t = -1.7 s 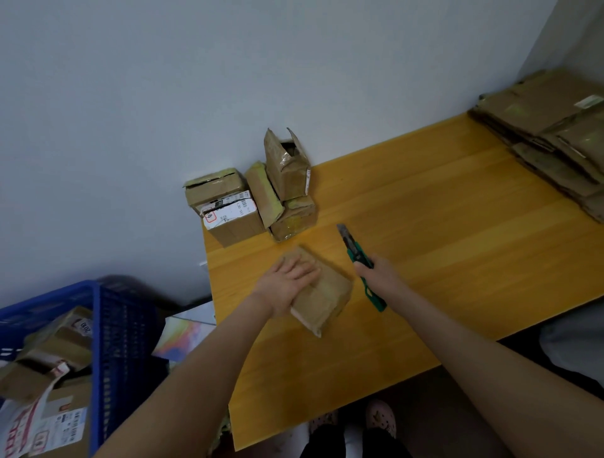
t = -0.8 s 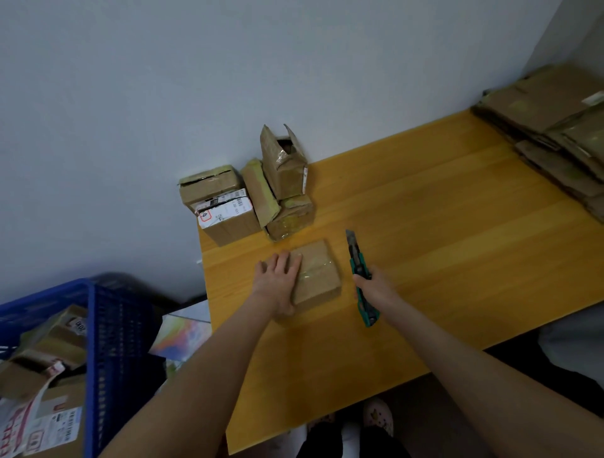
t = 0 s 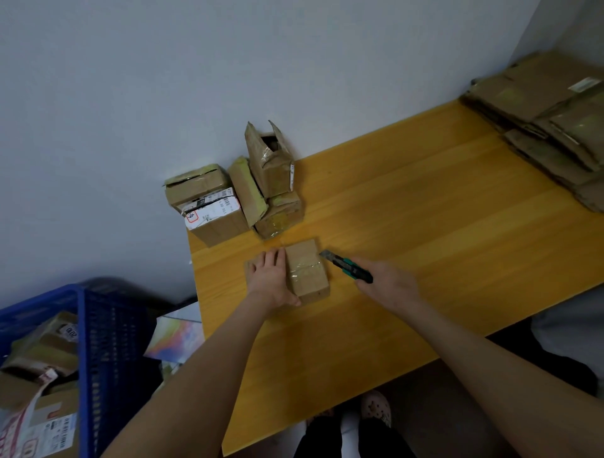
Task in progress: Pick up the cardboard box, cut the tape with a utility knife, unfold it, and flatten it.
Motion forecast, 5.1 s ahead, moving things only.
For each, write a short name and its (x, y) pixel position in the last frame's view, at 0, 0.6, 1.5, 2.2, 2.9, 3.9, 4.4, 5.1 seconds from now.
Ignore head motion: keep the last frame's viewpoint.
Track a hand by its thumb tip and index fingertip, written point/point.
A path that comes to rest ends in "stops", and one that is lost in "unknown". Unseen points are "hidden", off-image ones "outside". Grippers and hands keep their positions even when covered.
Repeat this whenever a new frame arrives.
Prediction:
small taped cardboard box: (294, 272) (294, 272) (296, 296) (300, 266) (296, 263) (291, 268) (300, 278) (303, 244)
green utility knife: (355, 270) (360, 282) (353, 277) (346, 242) (318, 258) (356, 269) (355, 278) (366, 311)
left hand: (300, 302)/(280, 245) (301, 302)/(279, 244) (297, 294)/(263, 275) (290, 265)/(274, 265) (294, 261)/(283, 269) (278, 266)/(274, 277) (284, 276)/(282, 280) (289, 241)/(272, 236)
right hand: (356, 274)/(347, 252) (359, 290)/(353, 267) (349, 280)/(357, 266) (342, 240)/(351, 225) (323, 261)/(317, 232) (350, 266)/(360, 249) (358, 277)/(366, 265) (310, 243)/(326, 242)

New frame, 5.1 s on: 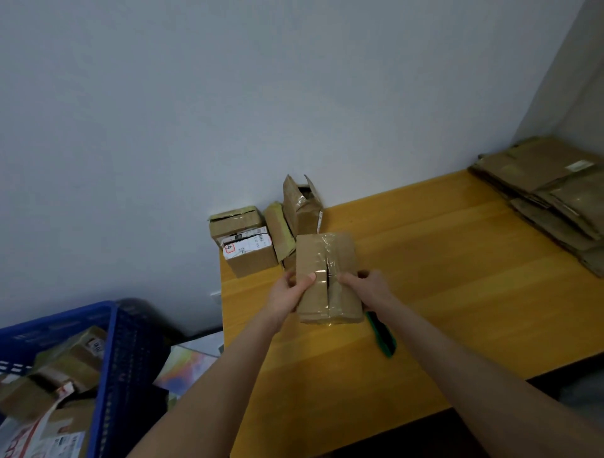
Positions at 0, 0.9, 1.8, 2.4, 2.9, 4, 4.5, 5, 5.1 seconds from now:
small taped cardboard box: (328, 278) (329, 288) (326, 293) (325, 287) (315, 316) (313, 310) (312, 311) (316, 314) (315, 318)
green utility knife: (379, 331) (379, 331) (379, 331) (379, 331) (370, 304) (373, 303) (378, 309) (367, 297) (361, 295)
left hand: (317, 273)/(301, 269) (318, 283)/(305, 283) (292, 277)/(291, 287) (312, 268)/(300, 268) (315, 305)/(304, 274) (314, 337)/(310, 280) (315, 335)/(309, 281) (327, 336)/(301, 287) (328, 333)/(298, 291)
right hand: (335, 277)/(348, 279) (334, 289)/(344, 284) (335, 293)/(341, 277) (333, 286)/(346, 272) (360, 305)/(364, 314) (368, 318)/(369, 301) (372, 327)/(369, 307) (367, 315)/(371, 310) (367, 318)/(369, 309)

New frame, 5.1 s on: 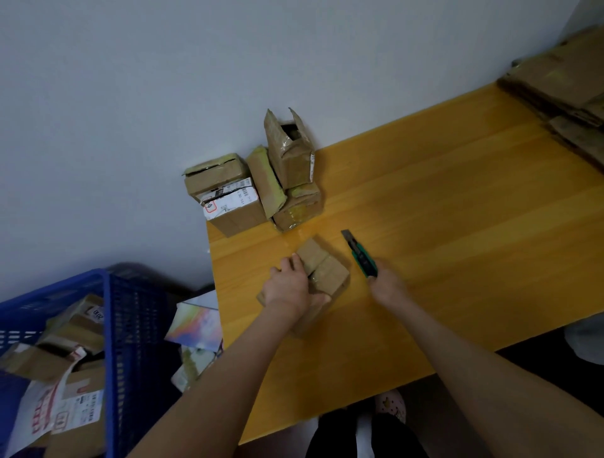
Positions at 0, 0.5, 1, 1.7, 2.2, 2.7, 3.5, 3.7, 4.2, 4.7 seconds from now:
small taped cardboard box: (311, 280) (322, 285) (321, 253) (320, 250) (311, 277) (315, 284) (316, 286) (315, 285) (313, 286) (314, 280)
green utility knife: (362, 258) (375, 288) (375, 288) (375, 288) (375, 288) (365, 251) (384, 276) (382, 282) (394, 278) (378, 318)
left hand: (327, 295)/(292, 251) (313, 261)/(301, 228) (283, 219)/(281, 223) (300, 219)/(290, 214) (306, 270)/(310, 236) (317, 271)/(308, 244) (314, 282)/(305, 251) (314, 283)/(306, 252) (312, 277)/(292, 254) (306, 264)/(284, 255)
right hand: (370, 275)/(373, 263) (323, 264)/(347, 268) (325, 232)/(341, 222) (326, 230)/(344, 216) (345, 266)/(352, 271) (366, 270)/(377, 258) (373, 280)/(370, 259) (375, 284)/(370, 260) (387, 279)/(387, 272) (313, 258)/(345, 252)

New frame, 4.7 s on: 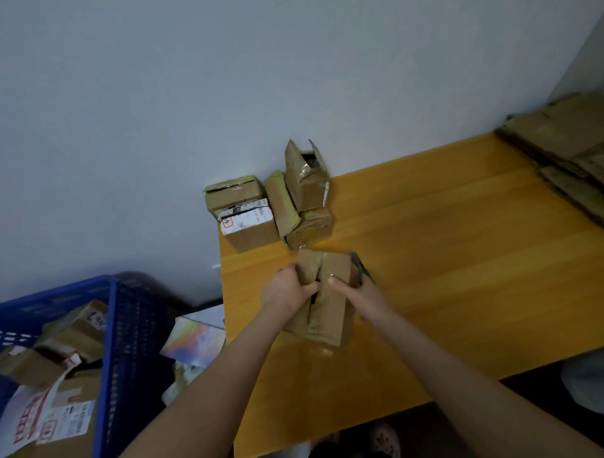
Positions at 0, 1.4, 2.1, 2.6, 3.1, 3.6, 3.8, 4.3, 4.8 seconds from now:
small taped cardboard box: (323, 297) (332, 278) (334, 271) (341, 249) (329, 243) (339, 268) (325, 271) (324, 244) (337, 239)
left hand: (317, 282)/(295, 272) (307, 267)/(301, 276) (306, 250)/(311, 257) (318, 223)/(320, 237) (278, 211)/(284, 222) (321, 216)/(319, 237) (306, 218)/(303, 232) (318, 245)/(273, 227) (269, 253)/(279, 239)
right hand: (325, 276)/(352, 274) (345, 267)/(359, 269) (352, 269)/(367, 259) (341, 237)/(387, 222) (376, 227)/(375, 231) (346, 258)/(374, 202) (360, 234)/(361, 240) (363, 230)/(366, 254) (401, 232)/(391, 235)

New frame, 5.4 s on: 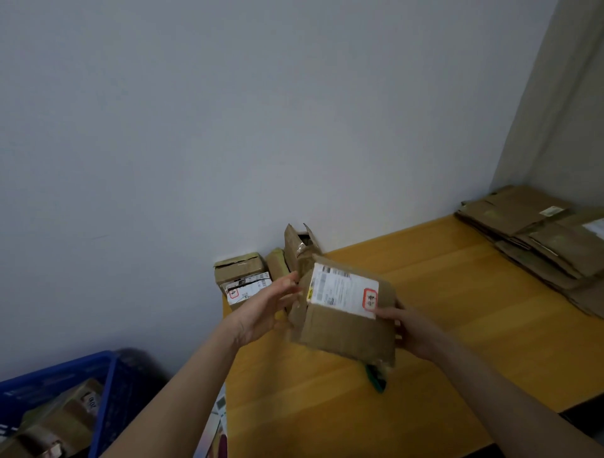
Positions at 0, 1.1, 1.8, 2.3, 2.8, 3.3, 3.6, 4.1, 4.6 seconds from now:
small taped cardboard box: (344, 312) (346, 291) (333, 295) (321, 301) (333, 297) (339, 316) (319, 338) (309, 375) (320, 376)
left hand: (302, 287)/(305, 277) (307, 312)/(315, 312) (306, 297)/(297, 265) (297, 311)/(277, 287) (277, 307)/(292, 295) (287, 302)/(272, 303) (281, 319)/(271, 318) (278, 357)/(266, 360) (291, 361)/(264, 340)
right hand: (367, 317)/(366, 298) (354, 310)/(364, 306) (369, 308)/(361, 300) (357, 307)/(351, 308) (395, 283)/(364, 292) (381, 322)/(384, 318) (361, 339)/(364, 326) (330, 376)/(328, 350) (322, 376)/(325, 339)

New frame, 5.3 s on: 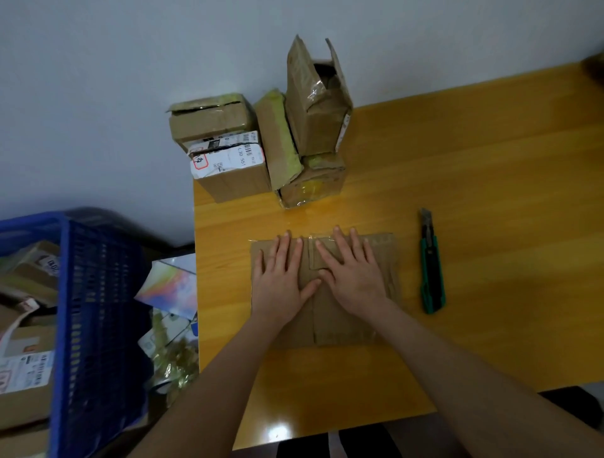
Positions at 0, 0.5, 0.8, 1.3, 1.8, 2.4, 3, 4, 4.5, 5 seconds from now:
small taped cardboard box: (321, 291) (325, 296) (324, 293) (320, 296) (318, 285) (392, 232) (584, 172) outside stops
left hand: (317, 275)/(296, 243) (311, 278)/(295, 248) (307, 280)/(296, 255) (313, 293)/(293, 263) (270, 289)/(241, 268) (370, 222)/(354, 219) outside outside (593, 241)/(594, 175) (361, 306)/(348, 244)
right hand: (318, 268)/(319, 236) (321, 273)/(328, 244) (319, 274)/(323, 242) (328, 300)/(336, 266) (370, 290)/(392, 254) (528, 262)/(573, 220) outside outside outside (417, 295)/(421, 233)

